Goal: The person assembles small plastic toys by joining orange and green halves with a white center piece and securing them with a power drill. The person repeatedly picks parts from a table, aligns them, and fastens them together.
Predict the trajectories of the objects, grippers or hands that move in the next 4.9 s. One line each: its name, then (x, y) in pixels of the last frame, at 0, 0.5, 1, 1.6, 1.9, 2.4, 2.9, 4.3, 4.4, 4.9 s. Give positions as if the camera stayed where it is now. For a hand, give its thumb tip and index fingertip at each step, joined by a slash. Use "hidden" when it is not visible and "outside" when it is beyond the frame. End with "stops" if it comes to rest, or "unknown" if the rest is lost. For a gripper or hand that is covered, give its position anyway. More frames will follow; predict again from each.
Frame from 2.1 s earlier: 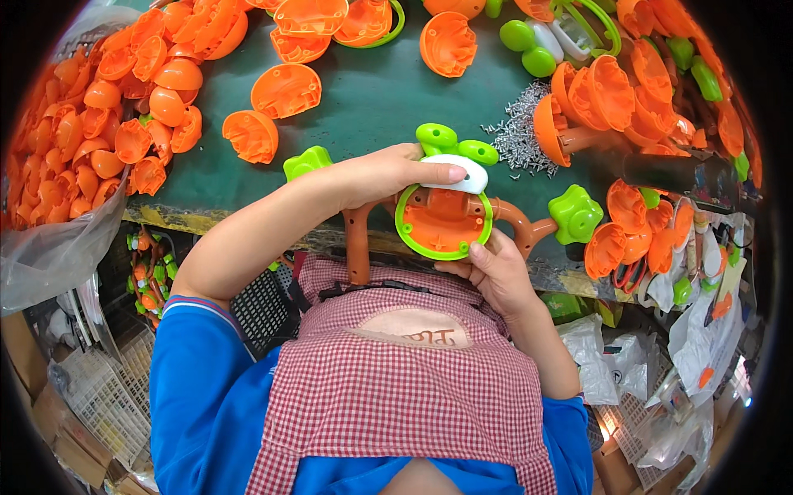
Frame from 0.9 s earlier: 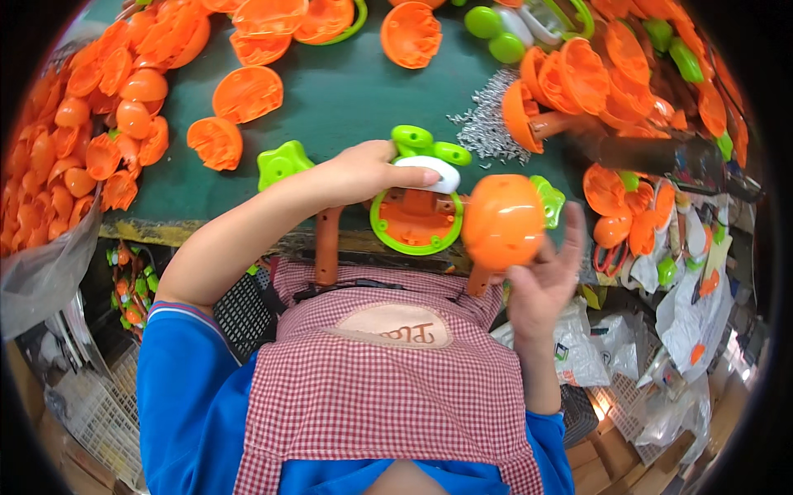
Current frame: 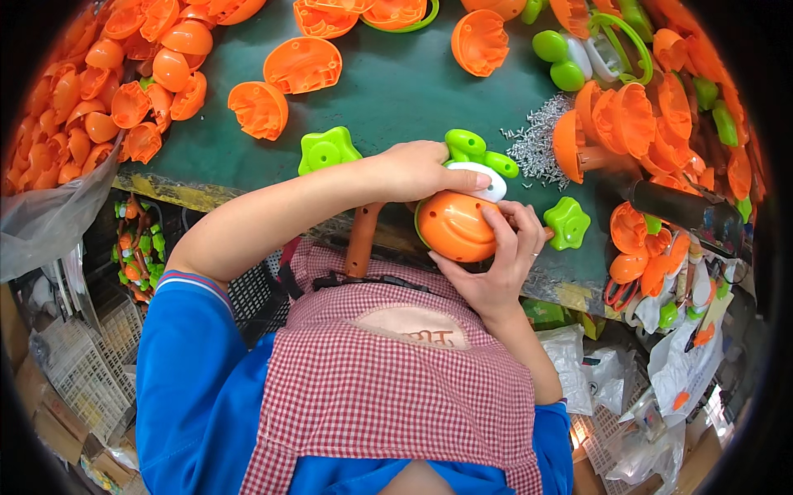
toy handlebar assembly with green ring and white eyes: (471, 192) (470, 198) (469, 197) (471, 196) (472, 195) (472, 198) (472, 200) (486, 204) (484, 203) (480, 198)
orange smiling face shell: (457, 225) (459, 228) (462, 227) (463, 226) (459, 227) (461, 229) (462, 232) (468, 239) (468, 238) (470, 231)
black power drill: (688, 214) (688, 214) (688, 214) (688, 214) (688, 214) (688, 214) (688, 214) (612, 302) (612, 291) (669, 237)
left hand: (485, 185)/(455, 179) (465, 248)/(452, 171) (464, 241)/(449, 169) (468, 241)/(449, 170) (469, 246)/(456, 170) unknown
right hand: (438, 251)/(486, 207) (450, 264)/(491, 213) (526, 173)/(541, 156) (523, 193)/(530, 182) (491, 221)/(493, 209) (487, 218)/(492, 208) (692, 268)/(701, 258) (553, 359)/(560, 218) (549, 353)/(545, 209) (669, 305)/(670, 123)

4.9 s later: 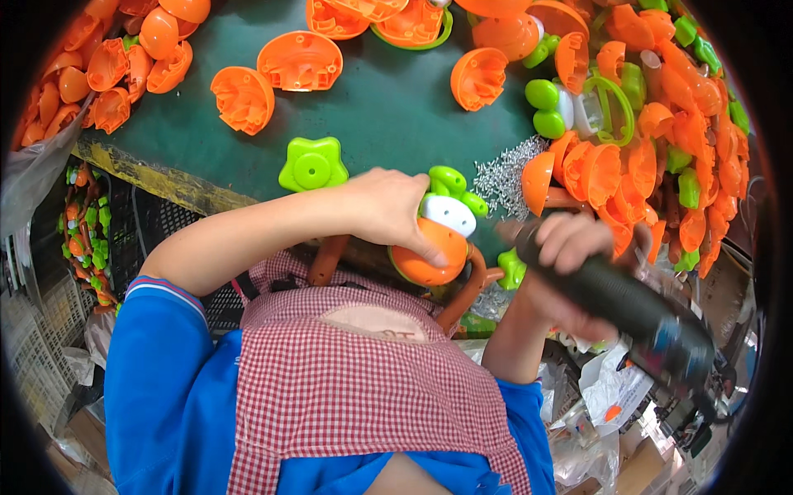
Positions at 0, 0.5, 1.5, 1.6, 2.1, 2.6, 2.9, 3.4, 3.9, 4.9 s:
toy handlebar assembly with green ring and white eyes: (444, 223) (444, 223) (442, 214) (442, 214) (450, 217) (449, 212) (449, 211) (455, 210) (451, 213) (451, 218)
orange smiling face shell: (430, 252) (425, 250) (436, 263) (435, 260) (441, 265) (454, 234) (445, 231) (445, 243) (441, 247) (434, 245)
black power drill: (619, 306) (625, 259) (606, 340) (598, 341) (582, 321) (604, 354) (587, 374) (553, 382) (551, 344) (633, 253)
left hand: (434, 269)/(407, 207) (491, 194)/(492, 188) (452, 258)/(466, 248) (453, 258)/(466, 246) (459, 252)/(472, 241) (464, 268)/(505, 258) (446, 271)/(488, 264) (416, 266)/(457, 234) (418, 265)/(451, 237) (497, 182)/(499, 174)
right hand: (608, 346)/(641, 204) (627, 309)/(648, 197) (595, 396)/(635, 265) (581, 394)/(620, 262) (538, 358)/(563, 264) (596, 420)/(655, 286) (562, 451)/(643, 319) (502, 435)/(562, 276) (494, 389)/(490, 299) (640, 295)/(657, 191)

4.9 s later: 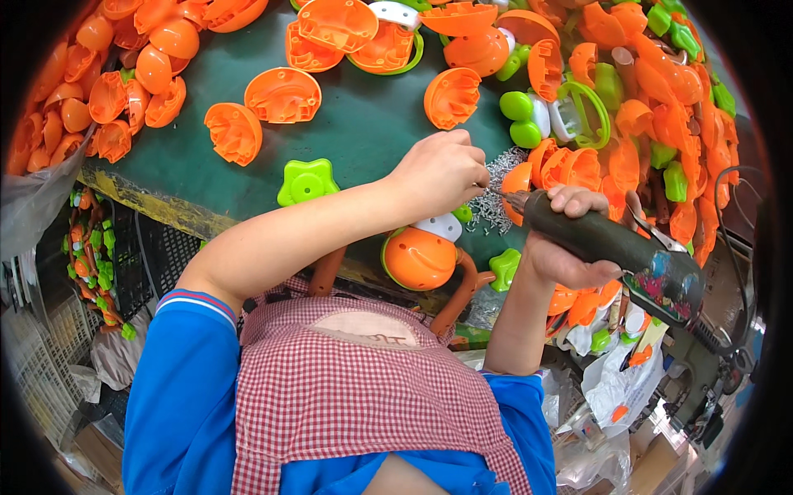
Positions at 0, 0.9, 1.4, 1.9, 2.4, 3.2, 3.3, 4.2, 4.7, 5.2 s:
toy handlebar assembly with green ring and white eyes: (434, 231) (440, 222) (430, 215) (447, 218) (139, 300) hidden hidden hidden hidden hidden
orange smiling face shell: (419, 259) (428, 255) (426, 263) (465, 220) (140, 310) hidden hidden hidden hidden hidden
black power drill: (613, 251) (551, 317) (504, 277) (644, 377) (610, 310) (593, 309) (592, 310) (586, 304) (580, 299) (627, 279)
left hand: (476, 194)/(478, 186) (418, 282)/(427, 176) (416, 279)/(427, 178) (465, 222)/(438, 187) (127, 290)/(125, 278) outside outside unknown
right hand: (619, 293)/(634, 187) (535, 384)/(558, 199) (480, 338)/(455, 213) (647, 432)/(688, 348) (620, 328)/(600, 286) (576, 287)/(583, 293) (569, 289)/(575, 299) (559, 285)/(573, 292) (549, 281)/(569, 284) (565, 236)/(558, 185)

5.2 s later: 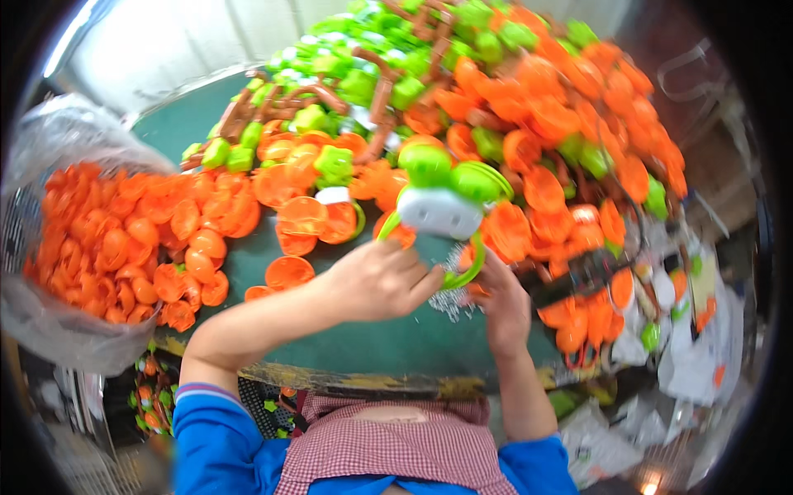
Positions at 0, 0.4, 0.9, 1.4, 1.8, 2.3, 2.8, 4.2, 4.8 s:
green ring with white eyes: (437, 220) (380, 328) (384, 327) (390, 333) (390, 333) (390, 333) (380, 331) (408, 347) (414, 341)
brown branch handle with green star: (510, 271) (510, 271) (510, 271) (510, 246) (522, 278) (509, 216) (452, 288) (466, 365) (461, 348)
left hand: (412, 284)/(432, 270) (380, 374)/(384, 363) (386, 375)/(384, 363) (473, 276)/(490, 226) (471, 235)/(476, 198) (465, 208)/(469, 192) (392, 386)/(390, 365) (388, 390)/(397, 384) (373, 310)/(378, 301)
right hand: (498, 282)/(482, 251) (500, 329)/(498, 317) (505, 315)/(521, 290) (527, 237)/(515, 238) (535, 274)/(513, 271) (528, 201)/(500, 215) (453, 319)/(455, 288) (460, 391)/(464, 379) (424, 379)/(418, 373)

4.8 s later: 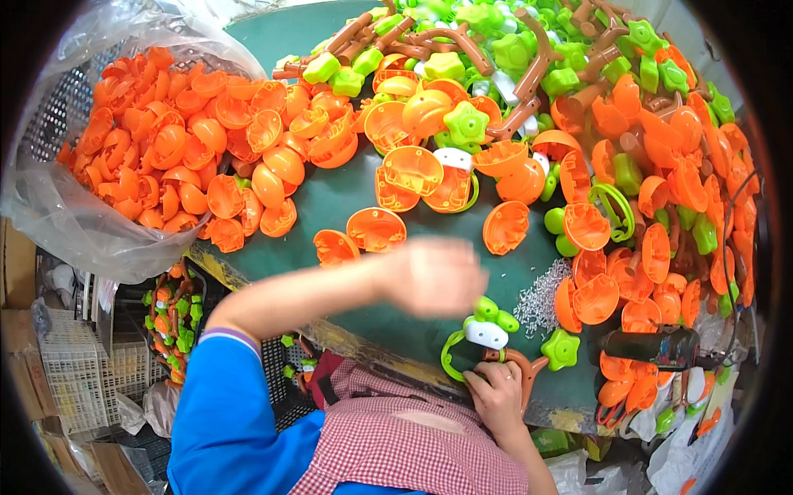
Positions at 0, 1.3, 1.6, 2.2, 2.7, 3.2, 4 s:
brown branch handle with green star: hidden hidden hidden (315, 4) (425, 121) (397, 343) (429, 337)
left hand: (459, 301)/(471, 294) (577, 47)/(575, 38) (618, 93)/(618, 66) (327, 6)/(310, 2) (443, 156)/(453, 136) (397, 355)/(413, 341) (450, 338)/(456, 322)

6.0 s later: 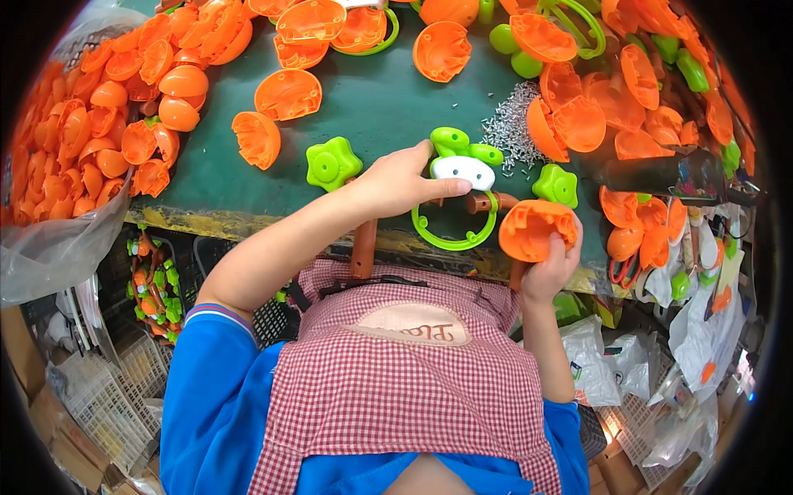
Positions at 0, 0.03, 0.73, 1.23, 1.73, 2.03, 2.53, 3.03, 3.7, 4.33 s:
green ring with white eyes: (458, 192) (459, 192) (452, 193) (450, 196) (447, 205) (443, 204) (456, 187) (463, 191) stops
brown branch handle with green star: (508, 203) (508, 203) (516, 227) (516, 229) (513, 241) (512, 239) (499, 297) (502, 265) (504, 219) (519, 246)
brown branch handle with green star: (365, 223) (367, 223) (362, 214) (363, 217) (358, 219) (355, 220) (360, 226) (361, 230) (363, 240) (362, 238)
orange back shell: (537, 230) (532, 236) (447, 223) (445, 224) (439, 229) (437, 229) (430, 241) hidden hidden hidden
orange smiling face shell: (579, 125) (579, 125) (579, 125) (579, 125) (579, 125) (575, 127) (461, 218) (445, 228) (458, 230) (456, 232)
left hand: (464, 182)/(441, 173) (466, 180)/(444, 175) (467, 168)/(457, 185) (463, 181)/(455, 180) (454, 198)/(444, 189) (454, 194)/(442, 186) (464, 186)/(445, 184) (468, 183)/(443, 187) (451, 249)/(438, 180) (459, 245)/(434, 180)
right hand: (553, 233)/(559, 206) (547, 239)/(551, 209) (465, 234)/(457, 210) (478, 228)/(455, 216) (567, 168)/(571, 139) (565, 165)/(589, 116) (468, 248)/(477, 201) (458, 263)/(471, 211) (461, 264)/(479, 231) (654, 190)/(627, 147)

